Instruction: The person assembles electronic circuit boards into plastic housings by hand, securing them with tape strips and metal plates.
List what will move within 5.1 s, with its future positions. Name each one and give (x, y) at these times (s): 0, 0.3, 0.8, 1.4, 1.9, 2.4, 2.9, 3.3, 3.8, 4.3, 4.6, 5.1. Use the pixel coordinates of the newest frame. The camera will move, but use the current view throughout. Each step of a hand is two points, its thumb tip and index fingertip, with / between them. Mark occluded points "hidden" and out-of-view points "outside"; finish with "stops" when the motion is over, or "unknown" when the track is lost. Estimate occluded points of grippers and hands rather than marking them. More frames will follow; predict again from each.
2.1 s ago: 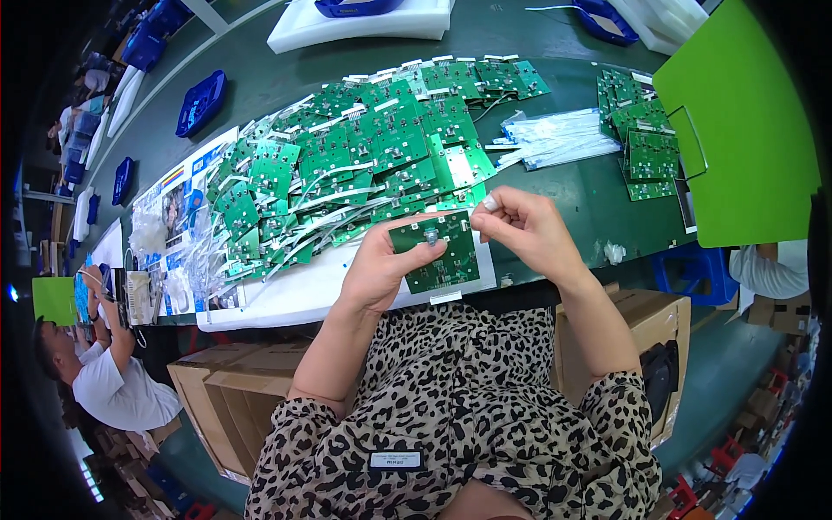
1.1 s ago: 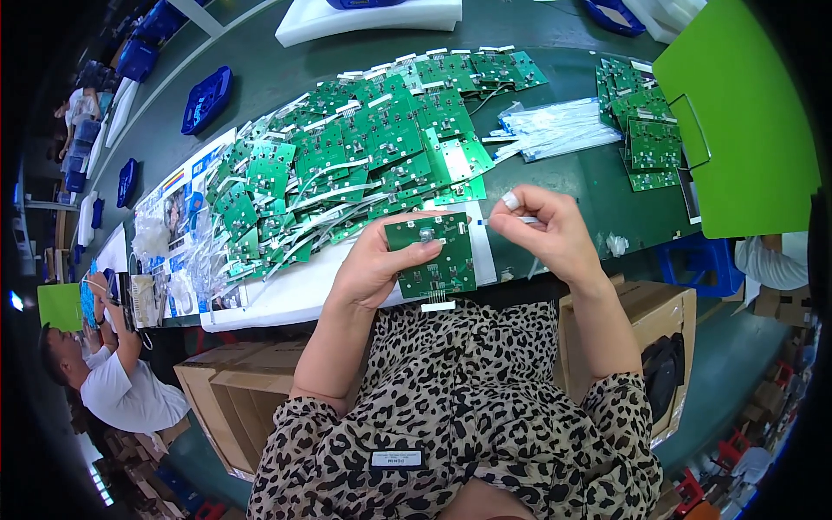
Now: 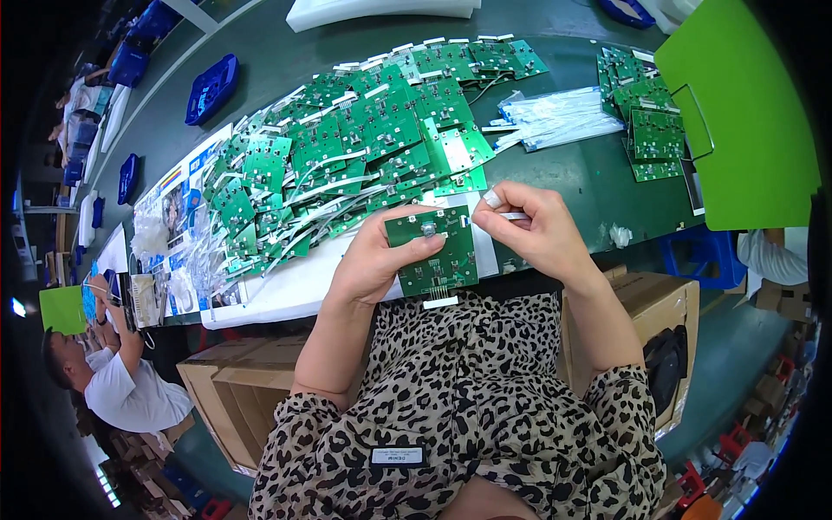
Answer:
green circuit board with brown back: (433, 252) (437, 252) (427, 250) (518, 154) (560, 226) (553, 202) (509, 123) (495, 147) (479, 140) (471, 143) (470, 144) (468, 152)
white ribbon cable: (512, 216) (512, 217) (504, 251) (523, 245) (560, 266) (588, 283) (582, 257) (525, 287) (524, 280) (523, 273) (522, 269) hidden
blue plastic housing: (212, 90) (212, 90) (212, 90) (212, 90) (239, 76) (236, 47) (465, 134) (494, 171) (480, 167) (473, 170) (473, 174) (471, 180)
left hand: (442, 240)/(447, 219) (443, 239)/(449, 221) (435, 235)/(441, 212) (292, 71)/(306, 83) (232, 82)/(232, 99) (213, 83)/(214, 78) (405, 168)/(403, 118) (430, 195)/(428, 140) (456, 164)/(433, 134) (447, 160)/(431, 143) (443, 161)/(427, 146) (446, 171)/(427, 152)
right hand: (481, 216)/(486, 218) (474, 222)/(483, 223) (480, 217)/(479, 208) (544, 168)/(542, 163) (579, 235)/(581, 232) (575, 214)/(583, 213) (544, 133)/(538, 135) (526, 160)/(533, 160) (511, 149)/(529, 148) (503, 150)/(525, 149) (503, 152)/(553, 113) (497, 160)/(546, 103)

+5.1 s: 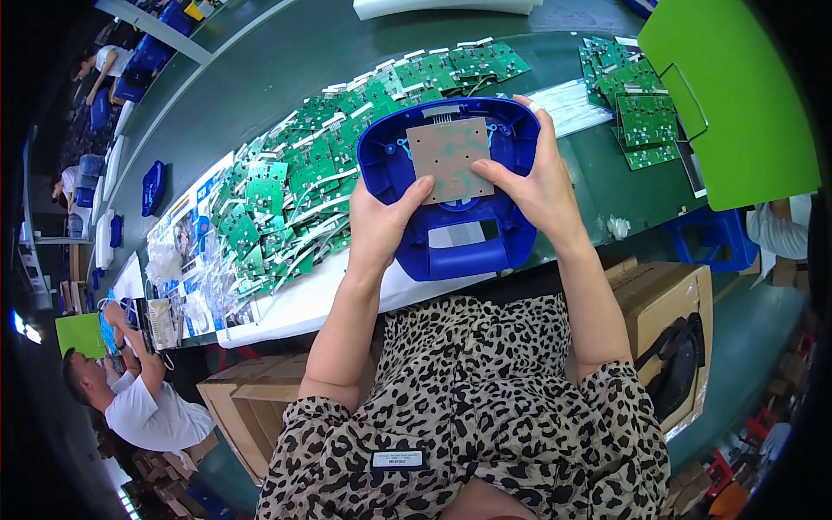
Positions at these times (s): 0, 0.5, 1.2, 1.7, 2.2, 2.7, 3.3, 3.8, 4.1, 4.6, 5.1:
green circuit board with brown back: (450, 161) (452, 164) (437, 166) (293, 45) (258, 84) (276, 72) (302, 41) stops
white ribbon cable: hidden hidden (516, 273) outside (225, 87) (242, 81) (257, 53) stops
blue plastic housing: (451, 188) (453, 193) (434, 194) (312, 40) (261, 74) (277, 61) (303, 34) stops
green circuit board with brown back: (633, 121) (633, 121) (633, 121) (633, 121) (633, 121) (633, 121) (633, 121) (615, 106) (474, 152) (438, 200) (411, 189)
green circuit board with brown back: (660, 118) (660, 118) (660, 118) (660, 118) (660, 118) (660, 118) (653, 126) (653, 101) (543, 117) (499, 141) (458, 127)
left hand: (432, 182)/(413, 165) (438, 185)/(417, 166) (384, 165)/(388, 154) (269, 80)/(285, 80) (271, 75)/(275, 77) (271, 68)/(281, 70) (290, 84)/(305, 80) (396, 147)/(407, 137) (499, 170)/(490, 143) (425, 207)/(452, 173) (399, 198)/(418, 158)
right hand: (479, 166)/(522, 102) (485, 171)/(522, 120) (471, 174)/(504, 109) (564, 163)/(562, 140) (515, 239)/(517, 231) (503, 236)/(511, 232) (667, 133)/(672, 132) (676, 111)/(673, 113) (581, 117)/(577, 115) (537, 139)/(542, 135) (480, 244)/(493, 240)

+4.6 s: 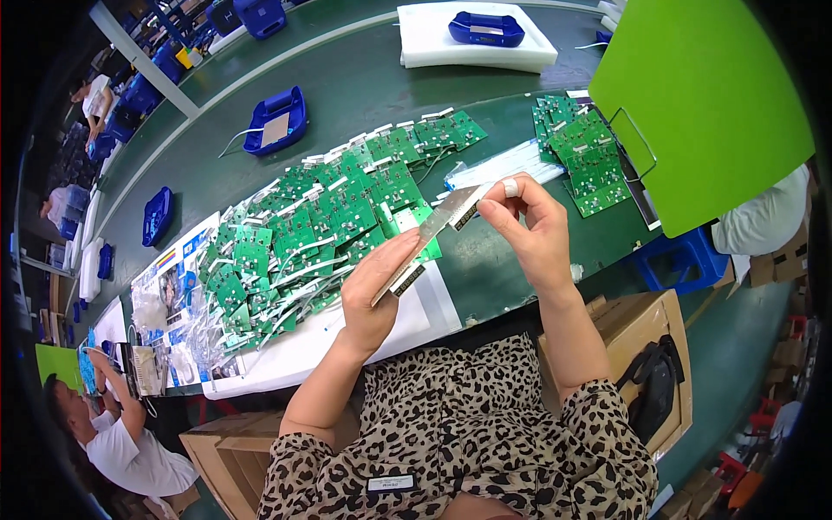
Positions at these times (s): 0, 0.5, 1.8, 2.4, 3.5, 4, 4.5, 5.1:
green circuit board with brown back: (406, 264) (382, 254) (404, 255) (399, 246) (410, 283) (398, 296) (375, 284) (378, 315)
green circuit board with brown back: (455, 211) (421, 199) (441, 198) (439, 196) (479, 278) (448, 292) (460, 296) (464, 295)
left hand: (394, 271)/(416, 241) (372, 264)/(387, 229) (396, 257)/(410, 228) (395, 253)/(408, 222) (421, 286)/(420, 263) (399, 296)/(407, 272) (373, 294)/(364, 268) (362, 316)/(353, 296)
right hand: (485, 207)/(491, 203) (440, 300)/(449, 296) (435, 253)/(442, 247) (458, 380)/(467, 372) (498, 280)/(488, 251) (454, 284)/(435, 265) (474, 288)/(474, 257) (460, 210)/(461, 208)

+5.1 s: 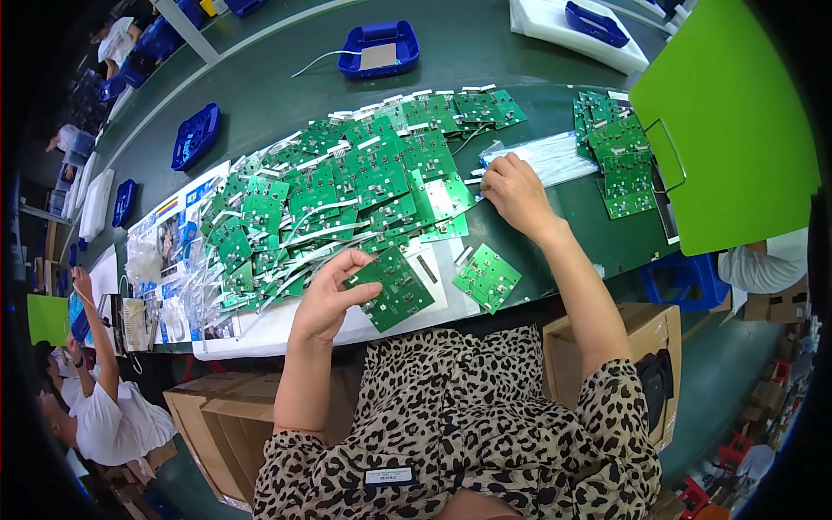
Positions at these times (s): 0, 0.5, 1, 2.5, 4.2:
green circuit board with brown back: (391, 287) (399, 266) (413, 279) (427, 287) (413, 322)
white ribbon cable: hidden (530, 144) (549, 127) (446, 258) (521, 330)
left hand: (379, 288)/(370, 266) (374, 254)/(382, 246) (396, 260)/(407, 259) (422, 275)/(401, 293) (418, 292)/(418, 300)
right hand: (490, 189)/(491, 187) (541, 143)/(538, 144) (548, 119)/(546, 113) (431, 260)/(439, 253) (441, 285)/(450, 280)

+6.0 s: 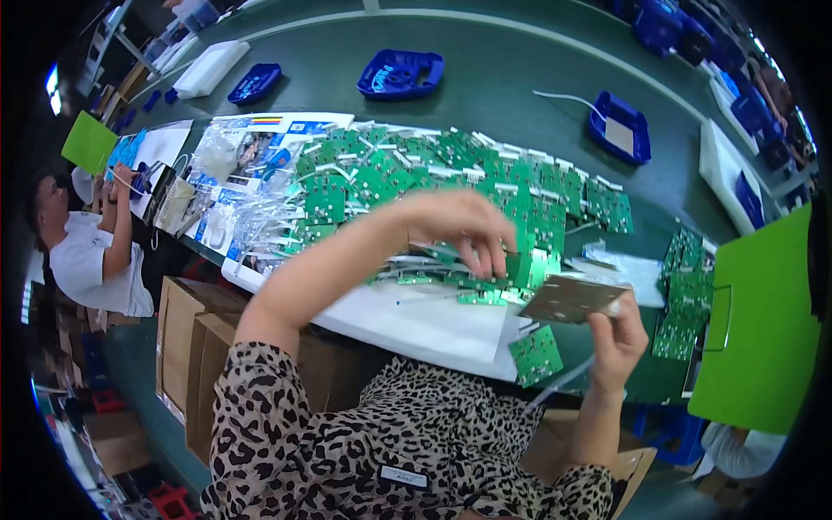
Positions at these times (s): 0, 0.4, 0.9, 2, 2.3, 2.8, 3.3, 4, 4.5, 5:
blue plastic housing: (400, 74) (409, 75) (506, 74) (583, 318) (577, 314) (584, 314) (431, 52) (505, 87) stops
green circuit board with brown back: (569, 300) (633, 334) (665, 306) (609, 311) (602, 304) (600, 294) (419, 61) (460, 78) (516, 107) (516, 107)
green circuit board with brown back: (536, 355) (536, 355) (536, 355) (536, 355) (536, 355) (536, 355) (536, 355) (536, 355) (534, 362) (535, 303)
white ribbon cable: (559, 382) (587, 425) (613, 407) (582, 363) (583, 358) (562, 350) (422, 37) (477, 75) stops
left hand: (507, 230)/(508, 245) (408, 84)/(395, 95) (453, 80)/(455, 77) (542, 280)/(534, 239) (533, 277)/(524, 235) (535, 227)/(526, 226) (421, 69)/(425, 74) (476, 67)/(482, 71) (531, 358)/(569, 346) (544, 300)/(546, 288)
right hand: (586, 322)/(595, 313) (633, 357)/(634, 353) (657, 328)/(657, 313) (580, 294)/(589, 300) (573, 287)/(585, 294) (583, 297)/(597, 296) (617, 374)/(616, 370) (654, 390)/(651, 387) (592, 379)/(597, 374) (606, 280)/(612, 276)

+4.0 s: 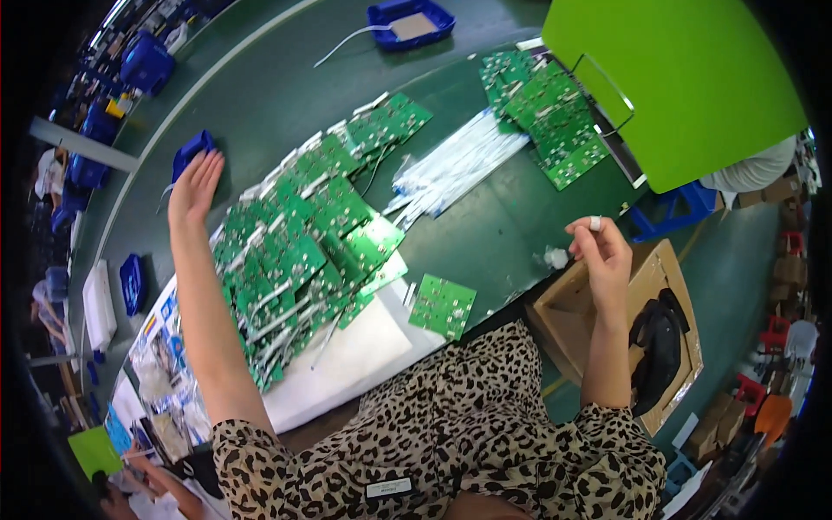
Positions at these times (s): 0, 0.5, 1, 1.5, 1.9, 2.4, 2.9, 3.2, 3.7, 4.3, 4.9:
green circuit board with brown back: (442, 307) (449, 308) (371, 289) (345, 299) (347, 310) (348, 314) (355, 315) (351, 324) (357, 332) (363, 337) (366, 340)
white ribbon cable: hidden hidden (416, 193) (392, 215) (376, 269) (381, 274) (382, 276) (434, 304) (438, 317) (443, 330) (441, 328)
left hand: (196, 158)/(206, 151) (444, 306)/(465, 267) (372, 281)/(370, 266) (346, 303)/(335, 278) (355, 315)/(331, 287) (361, 322)/(336, 295) (366, 322)/(340, 295) (351, 327)/(336, 297) (357, 336)/(342, 304) (365, 343)/(348, 307) (367, 344)/(349, 308)
right hand: (581, 228)/(576, 228) (507, 278)/(508, 269) (424, 195)/(426, 185) (404, 222)/(395, 219) (365, 279)/(358, 263) (366, 283)/(368, 275) (371, 286)/(374, 275) (405, 272)/(405, 268) (399, 292)/(396, 284) (389, 300)/(399, 302) (389, 306)/(397, 305)

